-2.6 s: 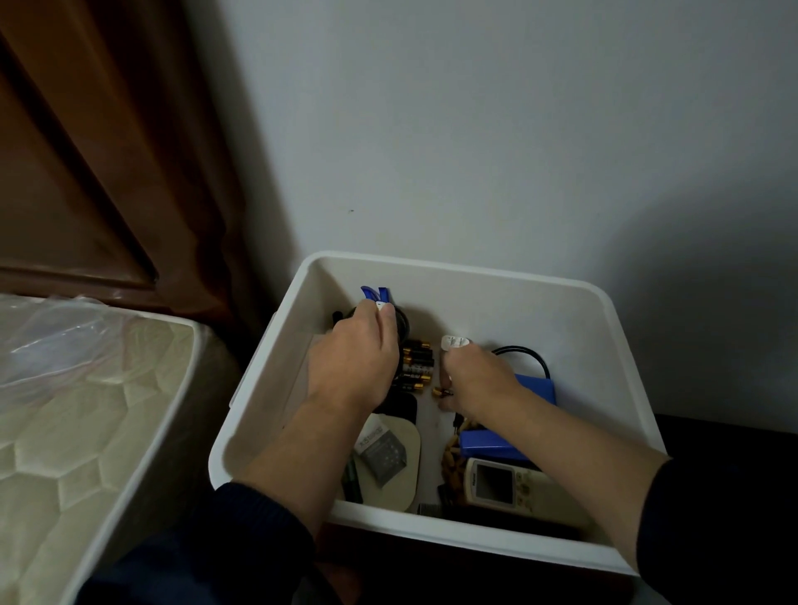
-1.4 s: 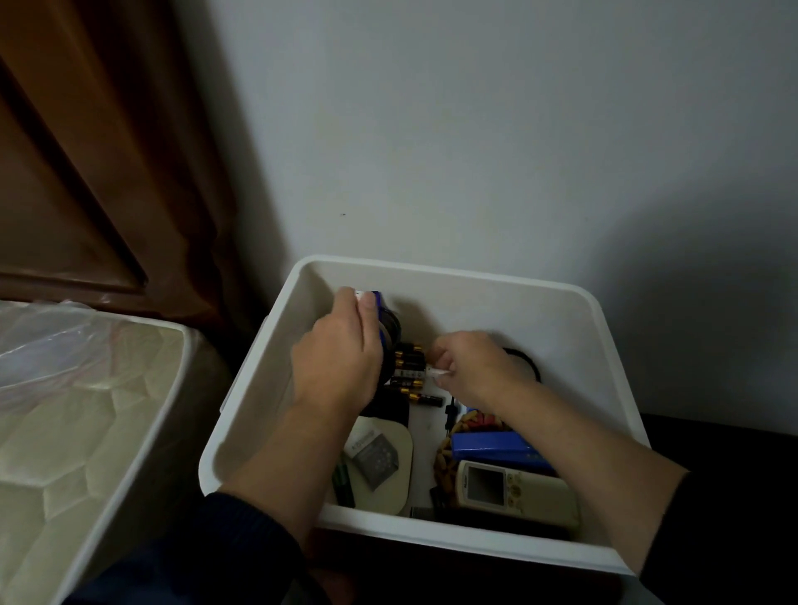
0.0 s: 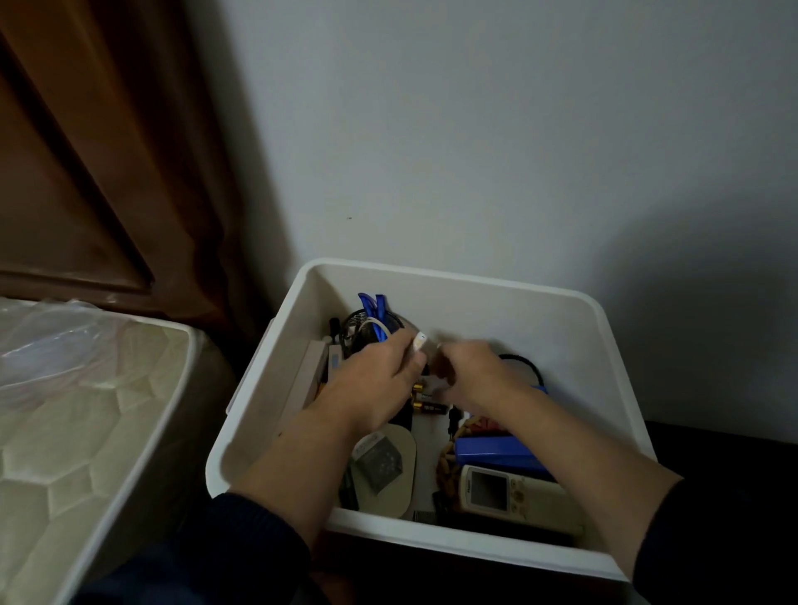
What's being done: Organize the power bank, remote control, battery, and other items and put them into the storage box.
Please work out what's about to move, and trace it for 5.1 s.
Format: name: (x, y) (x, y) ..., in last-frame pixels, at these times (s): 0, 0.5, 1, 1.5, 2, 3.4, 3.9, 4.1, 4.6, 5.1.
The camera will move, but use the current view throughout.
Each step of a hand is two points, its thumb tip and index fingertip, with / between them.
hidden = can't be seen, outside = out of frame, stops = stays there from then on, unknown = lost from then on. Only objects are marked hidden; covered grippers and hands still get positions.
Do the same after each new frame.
small clear packet with grey contents: (378, 460) (378, 460) (378, 460) (378, 460) (374, 457) (429, 439) stops
dark green tube: (348, 490) (348, 490) (348, 490) (348, 490) (348, 490) (348, 490) (348, 490) (348, 490) (324, 466) (433, 390)
small white packet: (419, 342) (417, 388) (433, 415) (434, 419) hidden hidden hidden hidden hidden (428, 425)
left hand: (425, 351)/(423, 363) (416, 391)/(413, 393) (398, 403)/(401, 399) (395, 400)/(395, 403) (331, 350)/(350, 327) (330, 389)/(319, 359) (300, 374)/(300, 332) (297, 367)/(278, 309) (301, 374)/(279, 306) (304, 364)/(278, 308)
right hand: (436, 389)/(434, 371) (421, 398)/(413, 380) (433, 414)/(435, 405) (432, 408)/(438, 398) (371, 477)/(360, 416) (432, 417)/(425, 417) (422, 430)/(421, 420) (425, 429)/(423, 426) (328, 471)/(351, 442) (432, 393)/(435, 373)

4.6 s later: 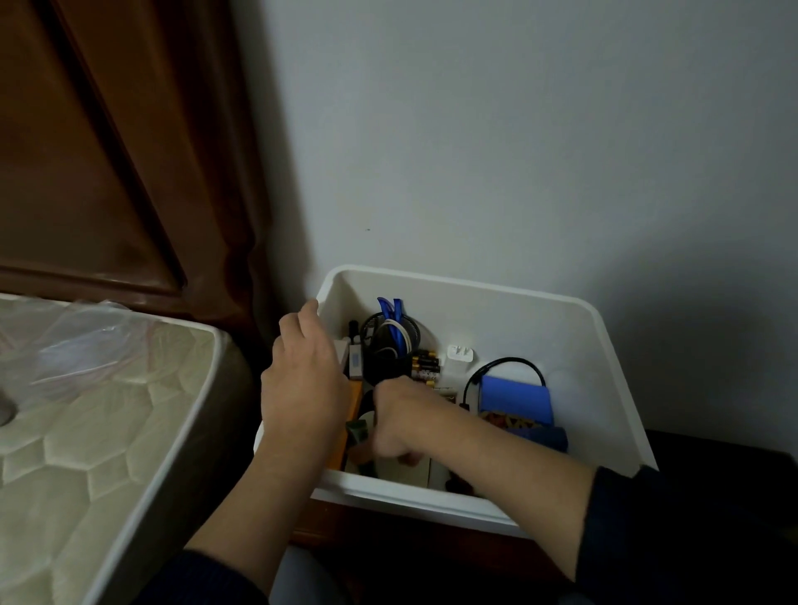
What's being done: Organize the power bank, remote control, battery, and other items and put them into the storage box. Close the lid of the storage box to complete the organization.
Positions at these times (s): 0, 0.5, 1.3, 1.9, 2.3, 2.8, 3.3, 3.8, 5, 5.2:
dark green tube: (360, 443) (455, 378) (506, 366) (499, 371) (501, 373) hidden hidden hidden hidden hidden
left hand: (331, 367)/(313, 306) (335, 357)/(312, 308) (346, 361)/(311, 310) (345, 358)/(311, 307) (341, 365)/(312, 309) (346, 362)/(315, 307) (375, 429)/(348, 391) (334, 488)/(320, 448) unknown
right hand: (353, 457)/(372, 433) (447, 388)/(449, 370) (537, 375)/(522, 368) (531, 372)/(518, 370) (523, 377)/(525, 381) (506, 376)/(498, 359) (545, 435)/(591, 393) (521, 443)/(543, 415) unknown

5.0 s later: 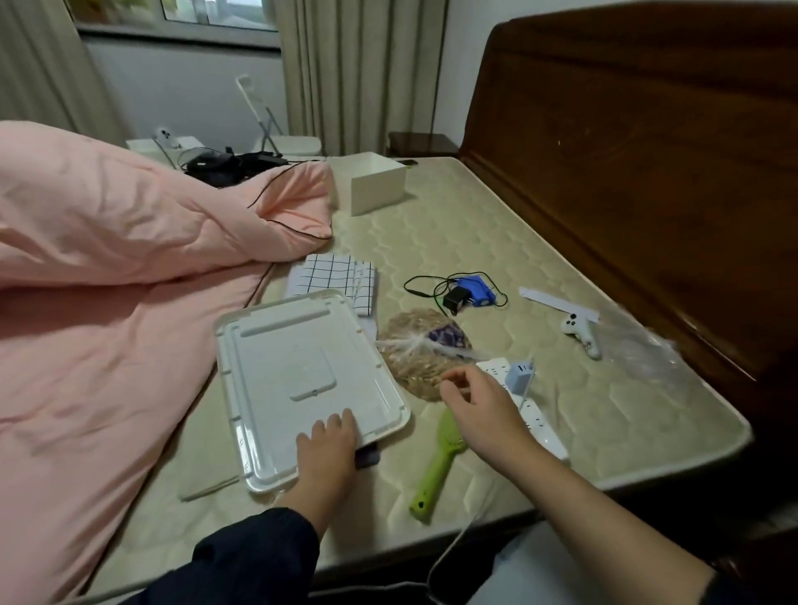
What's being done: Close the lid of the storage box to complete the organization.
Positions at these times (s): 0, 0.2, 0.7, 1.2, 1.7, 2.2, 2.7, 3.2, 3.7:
white storage box lid: (309, 384) (311, 380) (489, 178) outside outside outside outside outside outside
left hand: (358, 452)/(345, 416) (340, 437)/(342, 408) (455, 243)/(477, 215) outside outside outside outside outside outside
right hand: (446, 382)/(442, 380) (466, 373)/(461, 373) (553, 302)/(570, 281) outside unknown

